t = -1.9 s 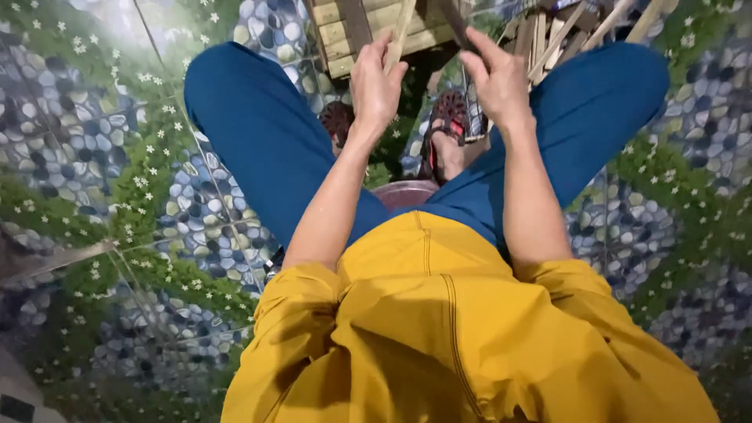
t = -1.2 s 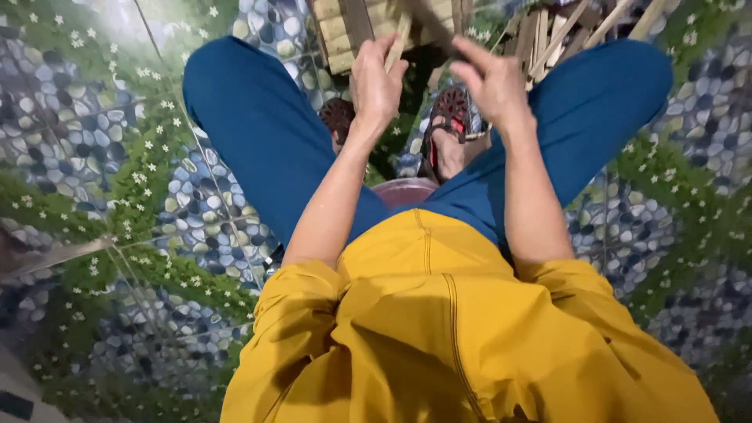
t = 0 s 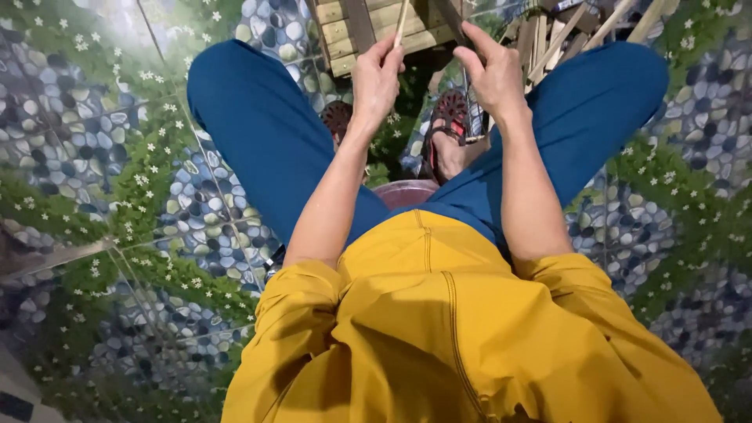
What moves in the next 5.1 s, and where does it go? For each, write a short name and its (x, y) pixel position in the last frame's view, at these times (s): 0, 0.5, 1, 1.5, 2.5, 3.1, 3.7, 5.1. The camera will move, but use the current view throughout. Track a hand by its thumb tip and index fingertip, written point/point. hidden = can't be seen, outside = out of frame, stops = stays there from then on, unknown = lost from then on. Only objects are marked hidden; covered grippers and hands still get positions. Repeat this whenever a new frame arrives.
metal file with orange handle: (454, 20) (436, 20) (432, 27) (412, 55) (417, 38) (419, 48) (422, 38) (428, 42)
left hand: (398, 50)/(398, 33) (397, 47)/(395, 31) (396, 48)/(396, 32) (396, 58)/(388, 73) (396, 48)/(404, 46) (398, 50)/(394, 70) (398, 47)/(396, 32) (401, 56)/(392, 40)
right hand: (458, 49)/(464, 23) (449, 55)/(451, 28) (450, 63)/(450, 37) (436, 87)/(432, 62) (442, 73)/(441, 44) (445, 83)/(439, 59) (444, 71)/(441, 46) (451, 77)/(448, 52)

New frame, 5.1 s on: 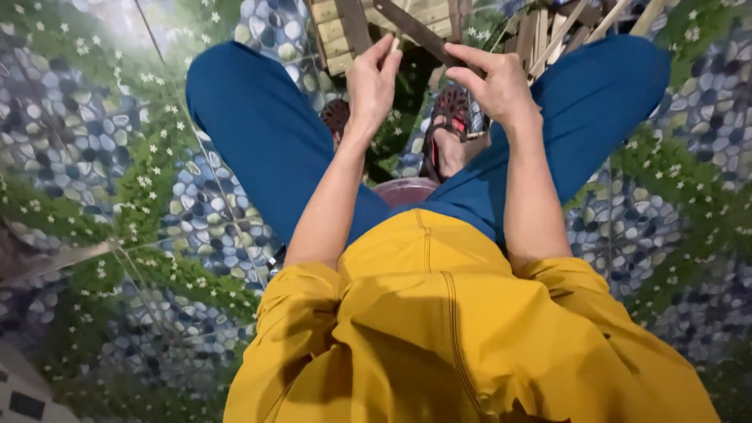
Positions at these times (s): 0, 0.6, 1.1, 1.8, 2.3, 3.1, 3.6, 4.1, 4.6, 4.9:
thin bamboo strip: (398, 31) (401, 27) (399, 31) (398, 29) (399, 25) (396, 48) (398, 45) (394, 42) stops
metal file with orange handle: (425, 38) (460, 14) (442, 20) (417, 37) (458, 10) (436, 22) (457, 17) (444, 12) (434, 15) (436, 13)
left hand: (398, 52)/(390, 36) (398, 50)/(397, 32) (397, 50)/(393, 31) (393, 46)/(394, 34) (393, 47)/(397, 30) (391, 48)/(396, 32) (390, 47)/(396, 30) (390, 47)/(393, 21) stops
right hand: (449, 72)/(446, 47) (468, 39)/(471, 15) (462, 56)/(463, 31) (448, 71)/(444, 47) (467, 38)/(469, 14) (453, 56)/(457, 30) (463, 41)/(470, 17) (458, 43)/(457, 19) (454, 49)/(452, 25) (456, 51)/(456, 26)

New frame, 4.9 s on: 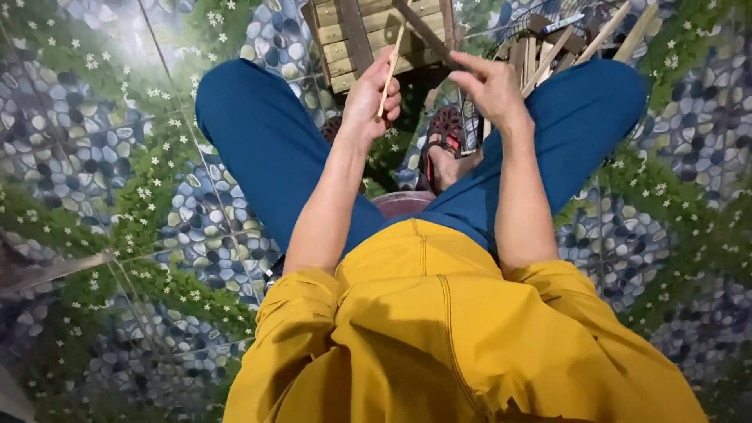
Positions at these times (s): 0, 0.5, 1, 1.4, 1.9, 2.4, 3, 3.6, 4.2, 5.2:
thin bamboo strip: (391, 69) (392, 64) (394, 54) (391, 58) stops
metal file with orange handle: (432, 41) (434, 35) (413, 72) (424, 52) (442, 29) (419, 59) (424, 48) (414, 69) (431, 41) (438, 37)
right hand: (451, 75)/(452, 53) (452, 72)/(452, 50) (440, 104)/(437, 79) (445, 86)/(444, 64) (454, 62)/(457, 42) (442, 93)/(439, 68) (444, 83)/(442, 58) (440, 108)/(434, 86) (449, 77)/(447, 55) (456, 71)/(455, 49)

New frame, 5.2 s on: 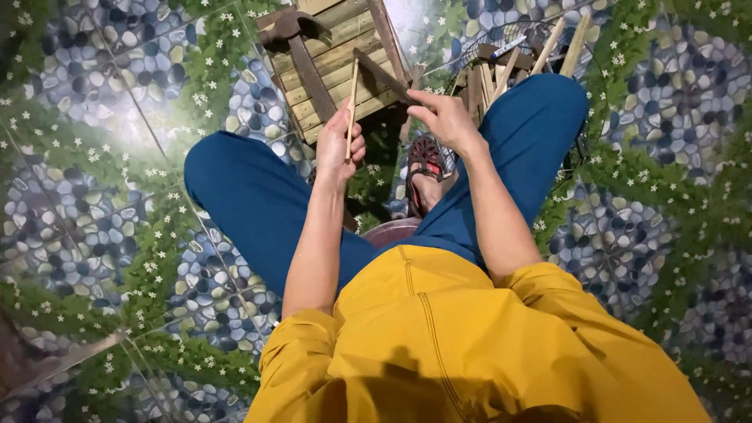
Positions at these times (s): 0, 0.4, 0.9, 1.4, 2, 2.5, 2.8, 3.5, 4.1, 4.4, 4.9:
metal file with orange handle: (389, 81) (380, 92) (389, 79) (389, 82) (385, 92) (374, 104) (381, 94) (379, 114) (387, 90) (398, 80) (382, 104)
right hand: (410, 106)/(407, 88) (405, 119)/(401, 101) (411, 105)/(409, 89) (410, 111)/(406, 94) (409, 117)/(405, 101) (402, 132)/(396, 113) (403, 128)/(397, 109) (403, 139)/(397, 121) (405, 123)/(401, 105) (413, 108)/(412, 92) (404, 130)/(399, 111)

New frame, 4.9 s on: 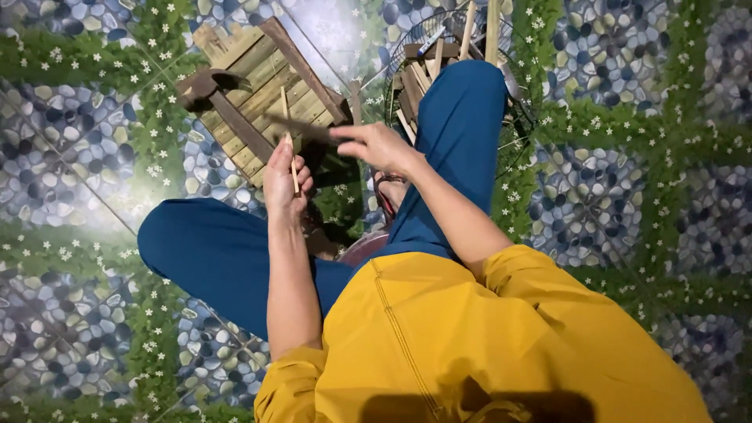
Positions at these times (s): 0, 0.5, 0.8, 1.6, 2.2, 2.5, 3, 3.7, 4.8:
metal file with orange handle: (309, 130) (314, 115) (318, 104) (301, 130) (302, 115) (302, 125) (294, 130) (299, 134) (388, 43)
left hand: (286, 146)/(288, 137) (286, 146)/(289, 138) (285, 146)/(288, 139) (278, 146)/(284, 135) (281, 147)/(288, 136) (284, 148)/(282, 133) (284, 149)/(280, 136) (290, 140)/(300, 147) (287, 150)/(290, 142)
right hand: (337, 149)/(328, 132) (340, 138)/(332, 122) (340, 129)/(335, 114) (329, 147)/(320, 130) (330, 137)/(322, 120) (330, 141)/(320, 128) (328, 143)/(318, 128) (332, 148)/(321, 132) (392, 44)/(385, 26)

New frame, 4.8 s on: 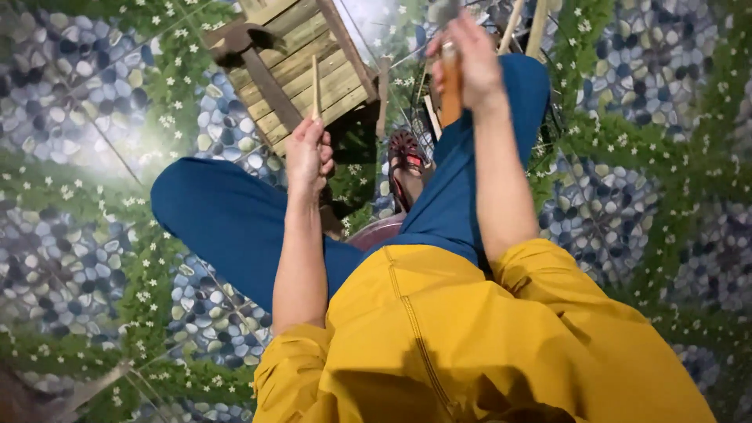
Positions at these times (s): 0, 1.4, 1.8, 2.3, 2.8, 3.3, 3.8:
metal file with orange handle: (445, 21) (327, 122) (330, 108) (330, 79) (336, 75) (335, 82) (330, 103)
right hand: (451, 23)/(444, 3) (370, 142)/(353, 127) (369, 133)/(355, 117) (369, 115)/(355, 96) (371, 99)/(357, 83) (371, 111)/(358, 96) (368, 124)/(355, 109)

